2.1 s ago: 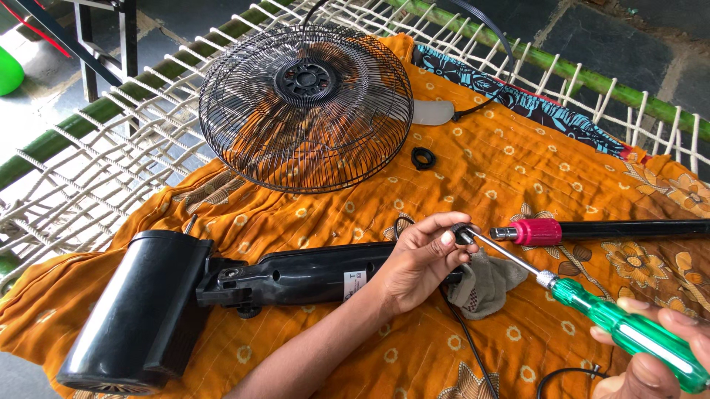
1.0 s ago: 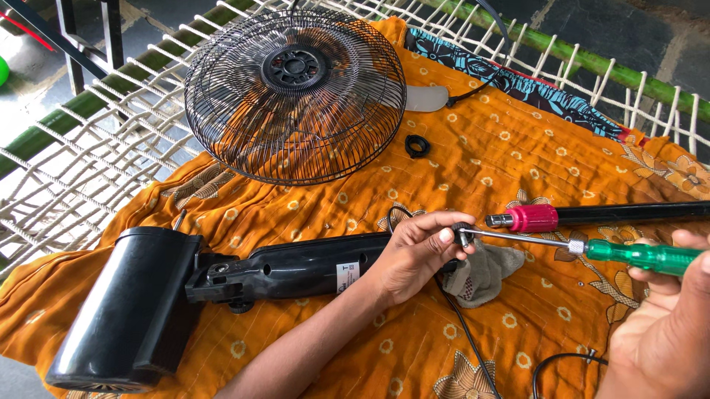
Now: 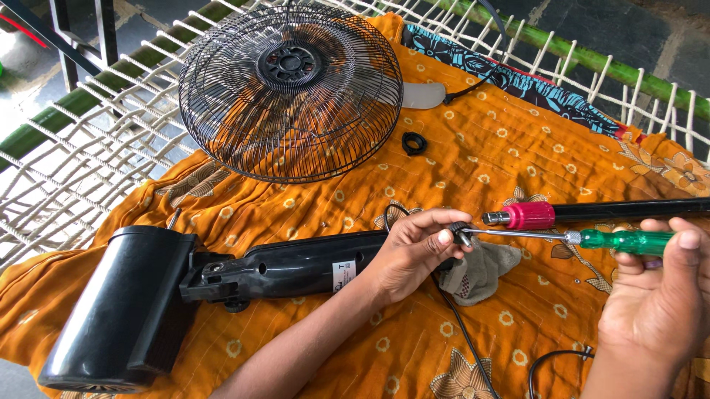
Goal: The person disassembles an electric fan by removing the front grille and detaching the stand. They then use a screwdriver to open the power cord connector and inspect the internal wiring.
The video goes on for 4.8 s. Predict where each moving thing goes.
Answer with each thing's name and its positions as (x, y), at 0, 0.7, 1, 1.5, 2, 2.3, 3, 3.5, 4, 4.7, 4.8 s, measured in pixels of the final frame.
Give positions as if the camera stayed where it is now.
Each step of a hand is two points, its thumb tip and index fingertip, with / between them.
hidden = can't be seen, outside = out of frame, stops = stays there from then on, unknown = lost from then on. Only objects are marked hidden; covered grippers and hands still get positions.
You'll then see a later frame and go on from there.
green-handled screwdriver: (579, 238) (574, 241) (579, 239) (579, 238) (571, 237) (554, 235) (536, 260) (557, 265) (551, 267) (567, 253) (574, 257)
small black plug connector: (460, 234) (461, 235) (459, 234) (458, 233) (458, 235) (457, 234) (464, 238) (468, 250) (467, 246) (460, 236) (459, 236)
left hand: (449, 237)/(466, 217) (448, 240)/(464, 220) (446, 239)/(461, 220) (447, 239)/(460, 219) (448, 241)/(459, 221) (445, 239)/(454, 218) (454, 243)/(461, 229) (461, 261)/(462, 241) (461, 259)/(463, 239) (450, 242)/(456, 226) (449, 242)/(455, 225)
right hand: (683, 242)/(673, 240) (674, 236)/(661, 232) (684, 241)/(673, 240) (683, 243)/(671, 243) (671, 235)/(663, 235) (579, 234)/(596, 221) (500, 260)/(496, 237) (480, 256)/(513, 255) (481, 252)/(511, 258) (532, 219)/(545, 244) (539, 217)/(549, 238)

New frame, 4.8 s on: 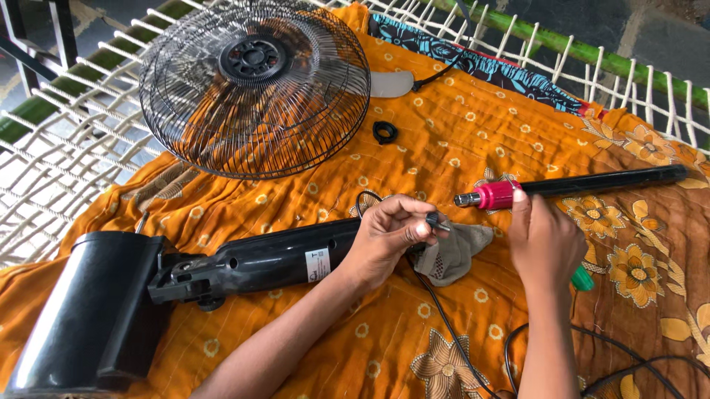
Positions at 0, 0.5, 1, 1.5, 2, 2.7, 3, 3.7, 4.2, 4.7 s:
green-handled screwdriver: (548, 234) (529, 228) (516, 244) (507, 254) (536, 240) (493, 250) (494, 259) (507, 268) (512, 264) (505, 255)
small black plug connector: (434, 221) (436, 225) (433, 222) (437, 226) (434, 223) (414, 205) (414, 203) (426, 208) (432, 218) (433, 223)
grey cleaning rag: (450, 253) (450, 253) (450, 253) (444, 251) (482, 174) (485, 179) stops
left hand: (424, 227)/(429, 211) (428, 230)/(434, 216) (427, 230)/(434, 215) (430, 231)/(435, 215) (423, 225)/(433, 213) (396, 194)/(425, 190) (395, 193)/(419, 188) (417, 207)/(426, 193) (420, 210)/(439, 206) (422, 209)/(442, 210)
right hand: (513, 197)/(524, 217) (508, 206)/(514, 207) (481, 228)/(482, 223) (456, 237)/(470, 241) (492, 221)/(497, 224) (459, 212)/(458, 189) (451, 227)/(452, 207) (450, 232)/(452, 229) (452, 239)/(469, 234) (456, 242)/(473, 236)

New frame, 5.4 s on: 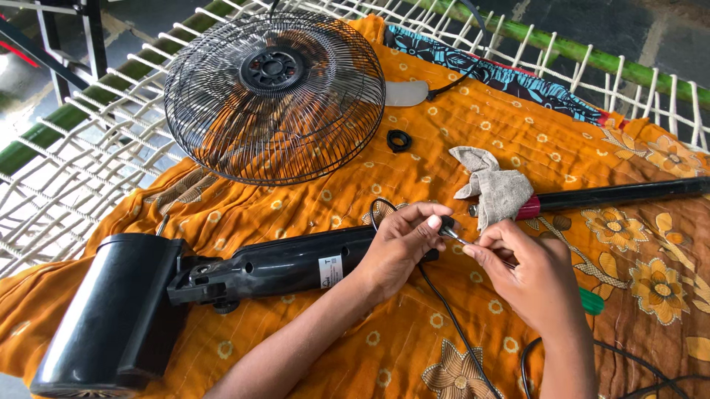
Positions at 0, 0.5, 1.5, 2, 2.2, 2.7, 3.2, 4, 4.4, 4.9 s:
green-handled screwdriver: (524, 270) (508, 262) (508, 262) (508, 266) (503, 268) (502, 263) (504, 266) (499, 270) stops

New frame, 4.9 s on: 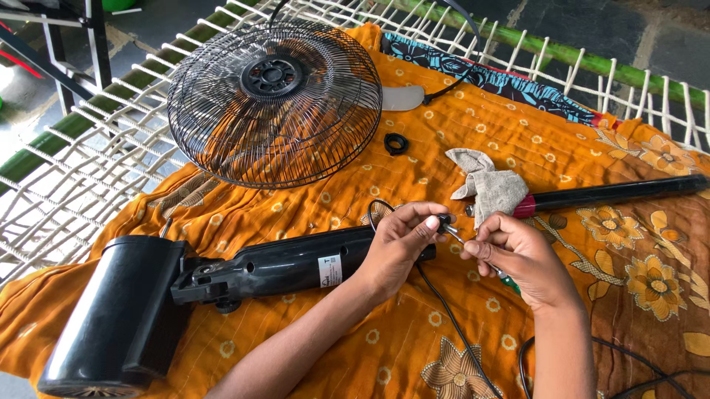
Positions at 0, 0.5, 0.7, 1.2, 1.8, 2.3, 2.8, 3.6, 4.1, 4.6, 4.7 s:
green-handled screwdriver: (497, 270) (497, 270) (498, 273) (495, 269) (502, 269) (497, 253) (492, 251) (515, 213) (545, 240) (592, 257) (598, 263)
right hand: (472, 245)/(480, 242) (475, 246)/(483, 243) (475, 247)/(483, 243) (474, 245)/(480, 244) (491, 245)/(500, 241) (469, 239)/(480, 225) (454, 227)/(457, 225) (503, 206)/(514, 195) (524, 224)/(532, 223) (564, 244)/(567, 240) (568, 246)/(571, 242)

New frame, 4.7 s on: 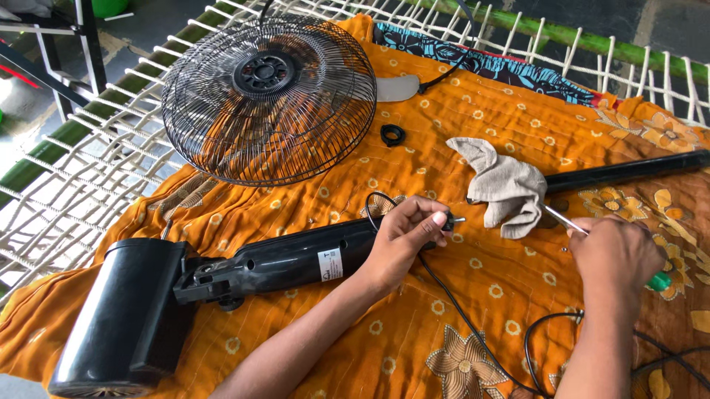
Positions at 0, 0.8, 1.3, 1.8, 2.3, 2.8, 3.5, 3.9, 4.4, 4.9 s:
green-handled screwdriver: (607, 246) (581, 240) (544, 226) (510, 232) (517, 227) (517, 223) (512, 240) (507, 250) (515, 229) (497, 233)
small black plug connector: (448, 222) (453, 241) (468, 273) (428, 209) (428, 209) (430, 210) (432, 209) (434, 214) (440, 212) (432, 197)
left hand: (441, 216)/(446, 214) (449, 245)/(454, 230) (459, 274)/(468, 259) (425, 219)/(429, 199) (422, 217)/(430, 196) (425, 222)/(430, 199) (425, 219)/(432, 201) (428, 221)/(437, 204) (428, 215)/(437, 200) (420, 202)/(429, 183)
right hand: (575, 231)/(579, 227) (557, 223)/(562, 216) (530, 219)/(533, 207) (479, 229)/(479, 222) (486, 228)/(491, 217) (495, 225)/(485, 207) (487, 238)/(481, 222) (482, 242)/(476, 225) (491, 223)/(480, 212) (485, 236)/(475, 222)

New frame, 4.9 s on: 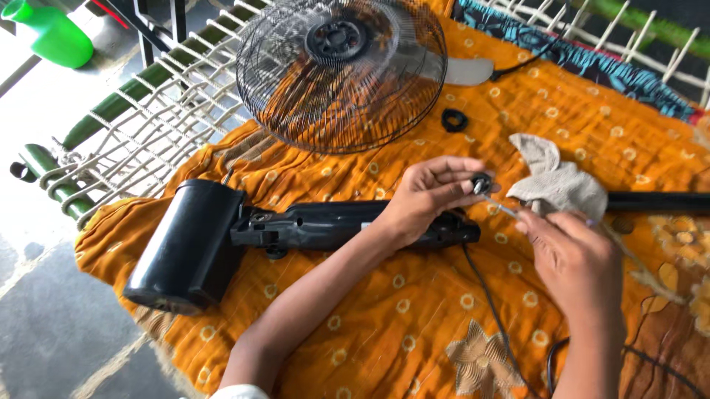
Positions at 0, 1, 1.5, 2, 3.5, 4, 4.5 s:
green-handled screwdriver: (544, 229) (620, 247) (601, 270) (556, 239) (558, 243) (563, 239) (553, 239)
small black plug connector: (481, 184) (470, 178) (472, 181) (478, 192) (481, 203) (480, 195) (480, 196)
left hand: (468, 187)/(480, 169) (459, 179)/(468, 165) (461, 182)/(472, 169) (468, 192)/(483, 180) (468, 201)/(486, 195) (471, 199)/(487, 186) (472, 201)/(485, 187)
right hand: (530, 231)/(523, 215) (590, 231)/(583, 218) (562, 265)/(552, 245) (530, 232)/(525, 203) (536, 239)/(515, 208) (536, 232)/(529, 206) (531, 230)/(519, 203)

